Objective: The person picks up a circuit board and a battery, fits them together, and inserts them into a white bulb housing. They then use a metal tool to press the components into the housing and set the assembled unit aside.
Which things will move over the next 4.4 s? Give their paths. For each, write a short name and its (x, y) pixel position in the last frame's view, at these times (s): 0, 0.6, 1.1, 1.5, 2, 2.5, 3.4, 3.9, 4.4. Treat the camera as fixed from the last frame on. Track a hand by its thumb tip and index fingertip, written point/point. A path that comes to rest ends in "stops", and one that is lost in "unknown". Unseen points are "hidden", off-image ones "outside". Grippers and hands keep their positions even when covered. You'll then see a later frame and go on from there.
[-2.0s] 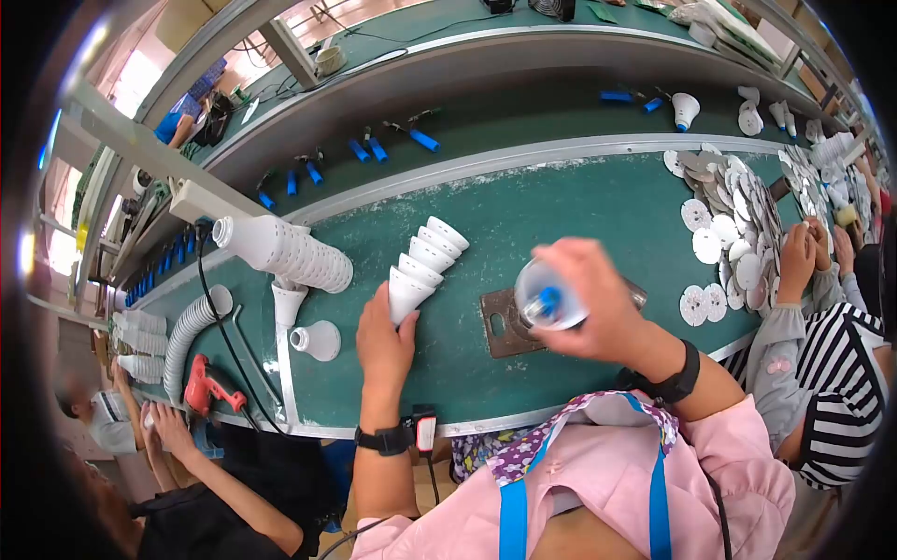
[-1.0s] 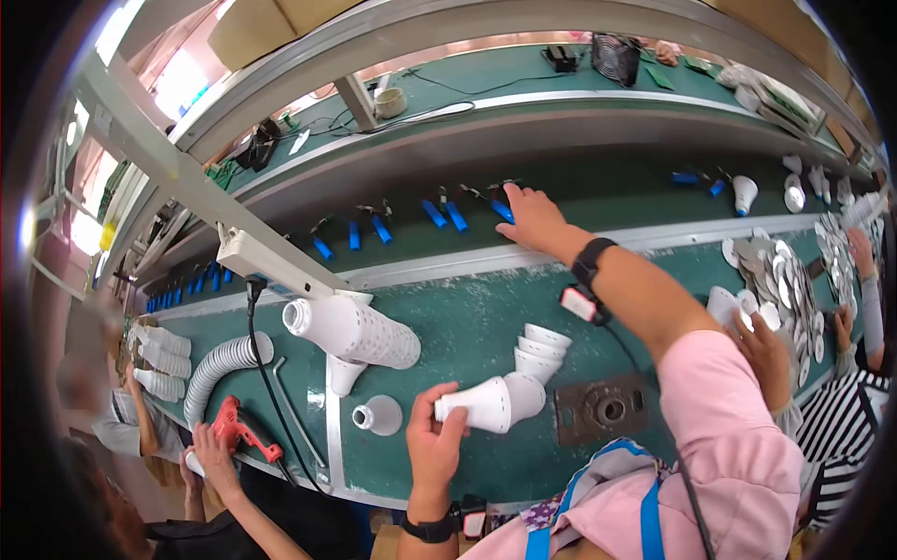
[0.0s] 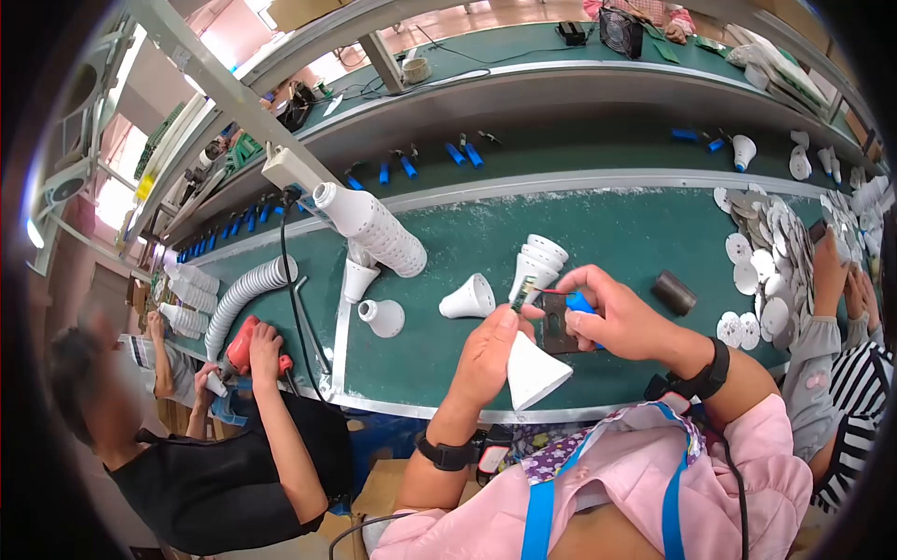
white bulb housing: (533, 371) (510, 372) (538, 361) (543, 369) (549, 371) (547, 371) (551, 377) (547, 369) (538, 356)
blue battery with circuit board: (576, 304) (600, 335) (591, 394) (593, 396) (595, 398) (595, 398) (594, 399) (587, 397) (580, 372)
left hand: (511, 313)/(537, 311) (475, 337)/(499, 328) (526, 377)/(508, 340) (527, 390)/(517, 350) (534, 394)/(524, 365) (532, 391)/(524, 364) (534, 395)/(528, 367) (531, 388)/(523, 358) (509, 364)/(511, 348)
right hand: (568, 312)/(561, 286) (588, 328)/(585, 319) (554, 351)/(549, 359) (555, 373)/(544, 368) (564, 365)/(554, 373) (563, 369)/(557, 375) (566, 370)/(550, 373) (558, 374)/(545, 371) (549, 380)/(540, 359)

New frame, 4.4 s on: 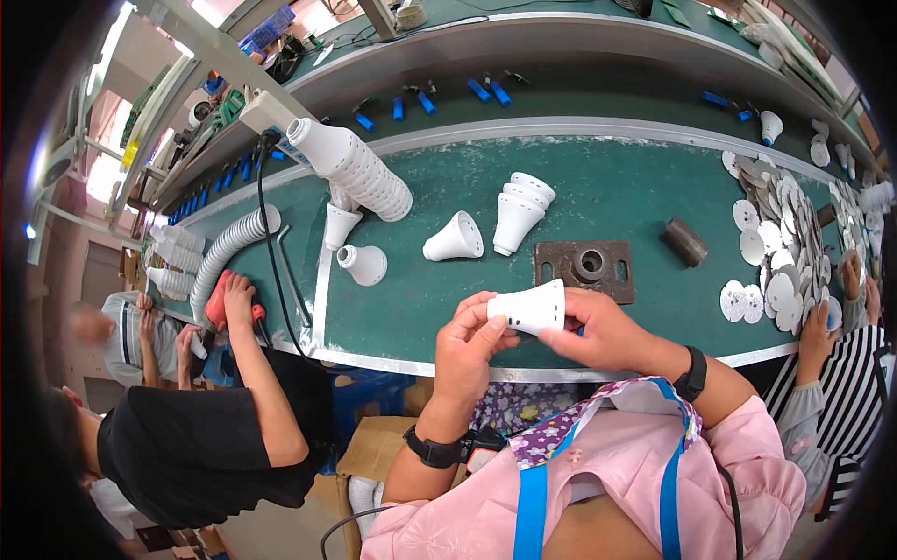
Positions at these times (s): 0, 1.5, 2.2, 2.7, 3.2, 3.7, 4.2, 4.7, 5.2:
white bulb housing: (531, 309) (604, 260) (588, 256) (591, 252) stops
dark metal cylinder: (683, 242) (683, 242) (683, 242) (683, 242) (675, 239) (631, 254) (631, 223) (621, 244) (647, 223)
blue battery with circuit board: (579, 330) (611, 252) (591, 261) (593, 257) (595, 253) (590, 246) (595, 254) stops
left hand: (498, 318)/(501, 299) (595, 279)/(590, 232) (596, 279)/(585, 242) (594, 253)/(592, 230) (597, 252)/(591, 228) (597, 247)/(591, 226) (576, 247)/(588, 227) stops
right hand: (543, 338)/(533, 312) (622, 253)/(620, 240) (608, 257)/(601, 239) (601, 257)/(595, 237) (674, 256)/(680, 216) (639, 263)/(622, 208) (632, 245)/(618, 194) (628, 260)/(606, 215) (640, 247)/(632, 190)

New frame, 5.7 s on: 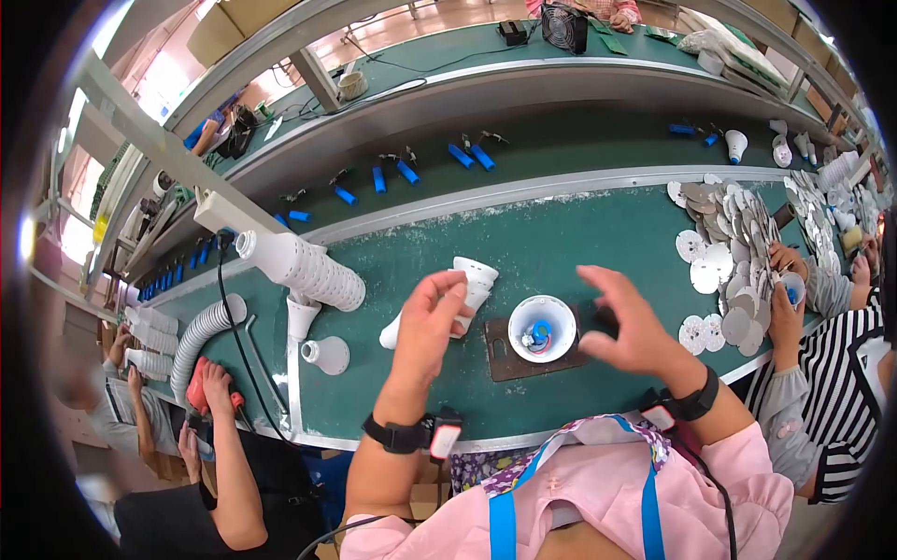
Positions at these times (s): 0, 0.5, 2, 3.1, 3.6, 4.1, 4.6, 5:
white bulb housing: (541, 329) (624, 246) (691, 259) stops
white bulb housing: (392, 333) (392, 333) (392, 333) (410, 334) (492, 403) (501, 406) stops
blue battery with circuit board: (538, 335) (601, 272) (665, 253) stops
blue battery with circuit board: (460, 154) (460, 154) (556, 374) (537, 387) (556, 429) (562, 431) (556, 433) (547, 419)
left hand: (460, 286)/(465, 275) (482, 180)/(469, 155) (531, 372)/(538, 363) (412, 359)/(390, 333) (481, 424)/(466, 395) (490, 430)/(477, 396) stops
right hand: (580, 343)/(584, 276) (641, 223)/(634, 216) (576, 317)/(557, 314) (519, 373)/(517, 373) (509, 402)/(503, 404) (519, 406)/(515, 412) (518, 403)/(509, 411) (523, 411)/(503, 408)

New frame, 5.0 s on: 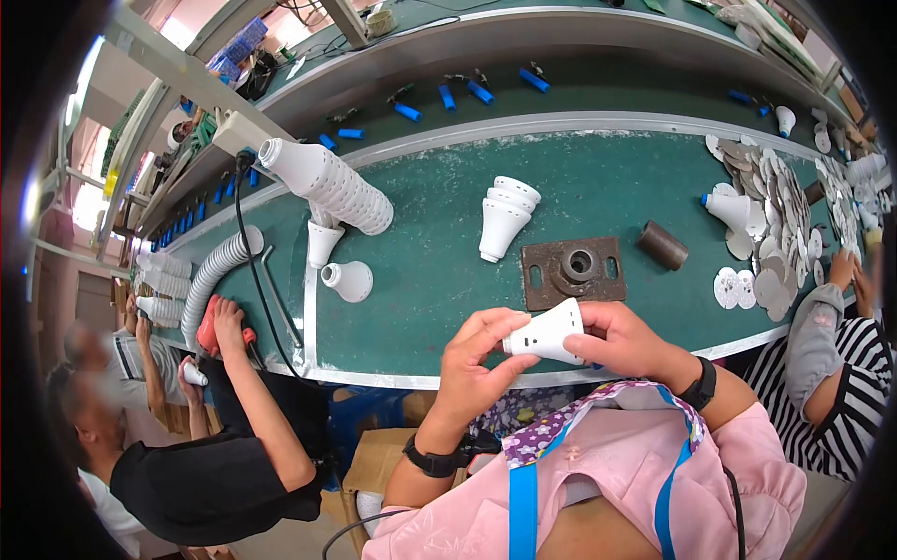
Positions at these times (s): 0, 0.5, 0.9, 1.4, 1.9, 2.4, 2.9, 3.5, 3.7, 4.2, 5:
white bulb housing: (548, 333) (537, 317) (527, 308) (542, 296) (583, 247) (579, 251) (574, 256) (577, 263) (578, 266) (581, 264) (585, 256)
dark metal cylinder: (662, 245) (662, 245) (662, 245) (662, 245) (662, 245) (662, 245) (662, 245) (657, 233) (660, 232) (631, 220) (603, 250)
blue battery with circuit board: (590, 348) (578, 328) (569, 313) (560, 299) (591, 255) (584, 260) (585, 258) (587, 256) (587, 255) (585, 257) (581, 268)
left hand: (527, 356)/(524, 317) (504, 326)/(510, 318) (490, 317)/(498, 300) (501, 310)/(515, 307) (580, 279)/(567, 234) (583, 277)/(572, 242) (584, 255)/(582, 229) (584, 254)/(582, 234) (584, 254)/(581, 233) (585, 253)/(582, 233) (565, 252)/(580, 231)
right hand: (570, 335)/(547, 332) (552, 335)/(541, 319) (578, 315)/(587, 309) (562, 316)/(565, 290) (603, 264)/(601, 244) (604, 256)/(604, 245) (601, 266)/(597, 254) (658, 254)/(659, 209) (655, 249)/(661, 198) (633, 236)/(608, 179) (614, 263)/(585, 215)

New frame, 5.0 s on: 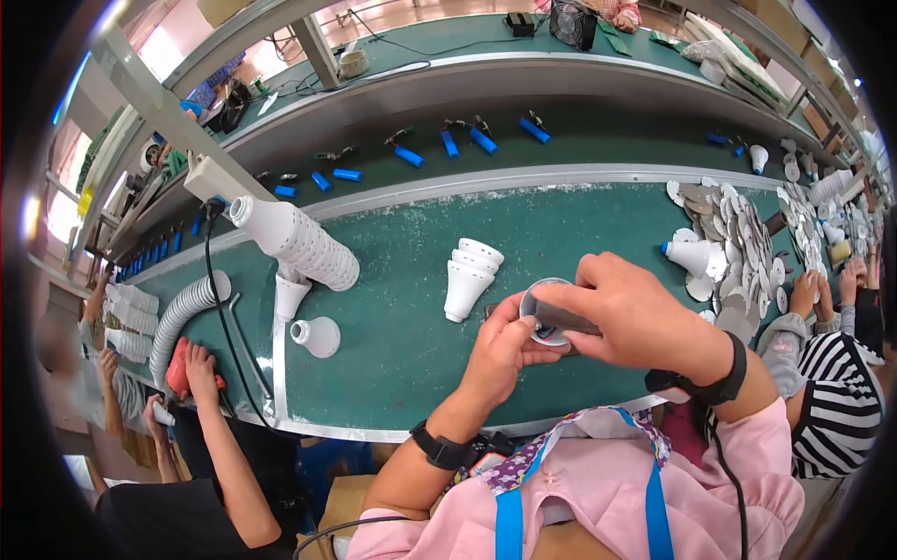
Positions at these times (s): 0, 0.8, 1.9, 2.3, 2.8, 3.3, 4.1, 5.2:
white bulb housing: (548, 311) (638, 213) stops
white bulb housing: (465, 290) (465, 290) (465, 290) (465, 290) (465, 290) (438, 309) (515, 378) (515, 378)
dark metal cylinder: (566, 316) (614, 292) (629, 282) stops
blue battery with circuit board: (545, 329) (646, 246) stops
blue battery with circuit board: (482, 140) (482, 140) (577, 177) (547, 330) (532, 374) (574, 352) (566, 411) (569, 405)
left hand: (530, 317)/(543, 294) (473, 201)/(464, 185) (560, 204)/(542, 188) (539, 342)/(525, 319) (511, 352)/(517, 345) (437, 331)/(415, 313) (501, 403)/(485, 370) (501, 403)/(487, 375)
right hand: (576, 330)/(550, 290) (599, 313)/(607, 261) (643, 217)/(637, 203) (575, 289)/(570, 295) (547, 358)/(533, 358) (567, 332)/(553, 330) (525, 378)/(511, 383) (527, 375)/(513, 383)

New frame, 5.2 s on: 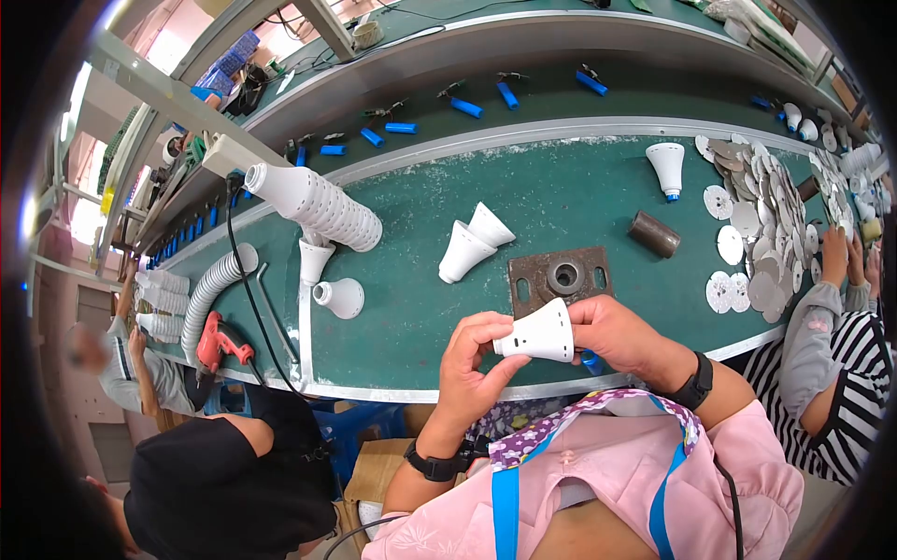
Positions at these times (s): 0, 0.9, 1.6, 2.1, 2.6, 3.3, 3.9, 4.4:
white bulb housing: (540, 333) (539, 335) (541, 337) (533, 325) (517, 312) (546, 302) (581, 261) (559, 270)
blue battery with circuit board: (591, 361) (588, 363) (587, 359) (581, 344) (576, 329) (572, 301) (585, 270) (567, 281)
left hand: (524, 359)/(509, 329) (524, 359)/(508, 327) (526, 362)/(513, 329) (500, 342)/(498, 328) (486, 322)/(496, 313) (509, 317)/(521, 310) (571, 290)/(569, 249) (570, 288)/(559, 259)
right hand: (551, 330)/(537, 339) (553, 323)/(542, 339) (564, 326)/(544, 340) (548, 338)/(537, 332) (570, 338)/(576, 320) (572, 318)/(568, 296) (605, 270)/(592, 253) (588, 276)/(564, 252)

